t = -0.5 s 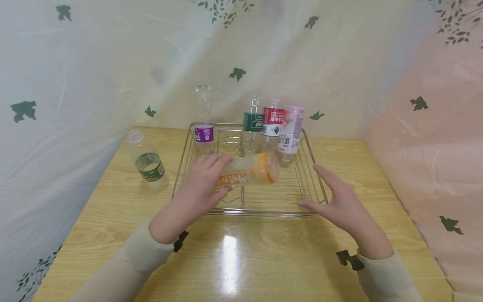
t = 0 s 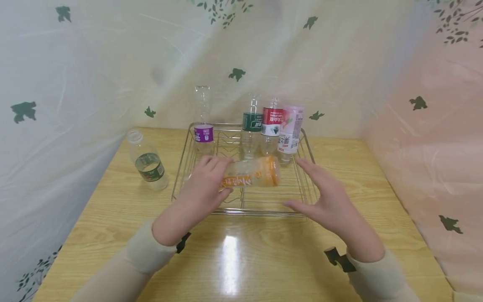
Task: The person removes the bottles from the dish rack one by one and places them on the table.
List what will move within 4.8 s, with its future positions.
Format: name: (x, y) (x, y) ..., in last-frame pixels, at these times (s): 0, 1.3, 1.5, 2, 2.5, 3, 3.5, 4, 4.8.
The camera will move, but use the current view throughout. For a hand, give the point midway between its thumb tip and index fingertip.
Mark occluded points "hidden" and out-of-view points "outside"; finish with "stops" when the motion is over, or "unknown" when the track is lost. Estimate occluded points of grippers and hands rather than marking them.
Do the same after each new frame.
orange-label plastic bottle: (243, 174) (250, 183) (250, 183) (252, 182) (261, 172) (277, 165) (298, 156) (322, 148) (342, 155)
left hand: (233, 176) (244, 177) (243, 177) (243, 182) (220, 177) (203, 184) (196, 185) (193, 184) (192, 185)
right hand: (291, 182) (258, 186) (258, 186) (262, 182) (277, 176) (292, 171) (309, 163) (330, 158) (336, 163)

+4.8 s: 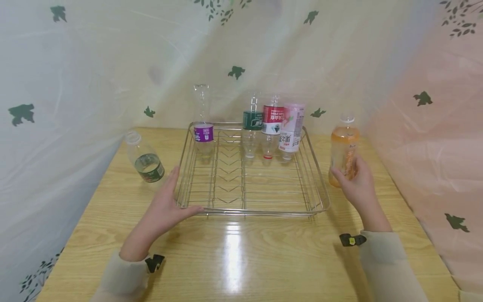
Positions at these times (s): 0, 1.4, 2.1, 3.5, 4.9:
orange-label plastic bottle: (344, 154) (339, 165) stops
right hand: (339, 161) (333, 168) (348, 156) (345, 136) (270, 130)

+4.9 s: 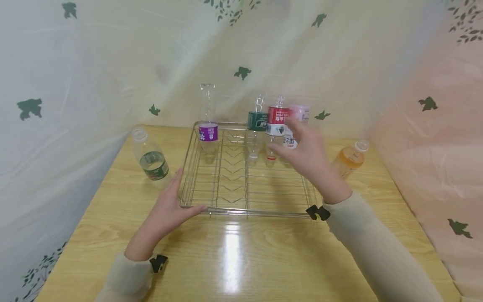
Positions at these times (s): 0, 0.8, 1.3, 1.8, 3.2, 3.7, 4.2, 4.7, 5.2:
purple-label clear bottle: (208, 122) (208, 122) (208, 122) (208, 122) (207, 123) (205, 123) (205, 119) (207, 113) (214, 111)
right hand: (276, 131) (235, 130) (224, 129) (217, 129) (206, 131) (206, 132) (207, 127) (209, 122) (213, 122)

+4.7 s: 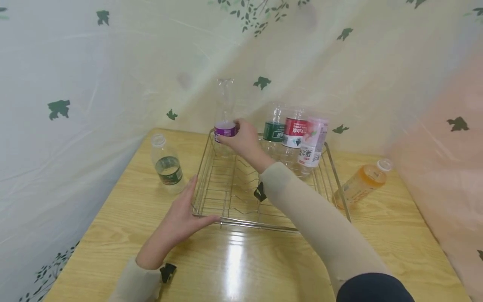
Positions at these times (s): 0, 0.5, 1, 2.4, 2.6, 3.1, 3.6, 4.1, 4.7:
purple-label clear bottle: (225, 121) (233, 119) (241, 124) (266, 145) (268, 149) (272, 159) (278, 168) (281, 181) (280, 192)
left hand: (208, 195) (208, 195) (209, 195) (209, 195) (210, 195) (212, 191) (217, 186) (225, 182) (235, 185)
right hand: (226, 130) (231, 130) (239, 134) (267, 159) (269, 162) (275, 170) (284, 178) (289, 187) (290, 196)

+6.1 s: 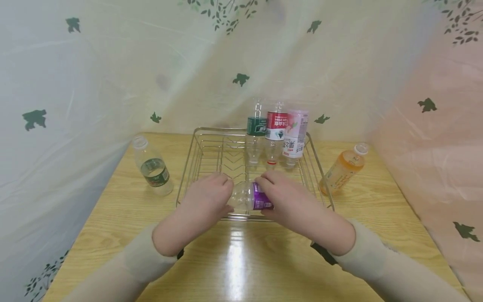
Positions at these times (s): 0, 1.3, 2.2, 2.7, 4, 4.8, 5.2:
purple-label clear bottle: (248, 195) (212, 182) (165, 179) (160, 183) (151, 186) stops
left hand: (231, 202) (198, 193) (168, 192) (165, 197) (157, 195) (150, 192) (143, 183)
right hand: (260, 198) (301, 188) (321, 196) stops

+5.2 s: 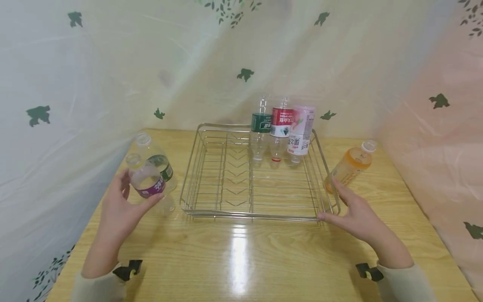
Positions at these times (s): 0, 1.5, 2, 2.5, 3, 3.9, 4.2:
left hand: (146, 180) (154, 142) (182, 145) (211, 146) (227, 139) (245, 128) (250, 125)

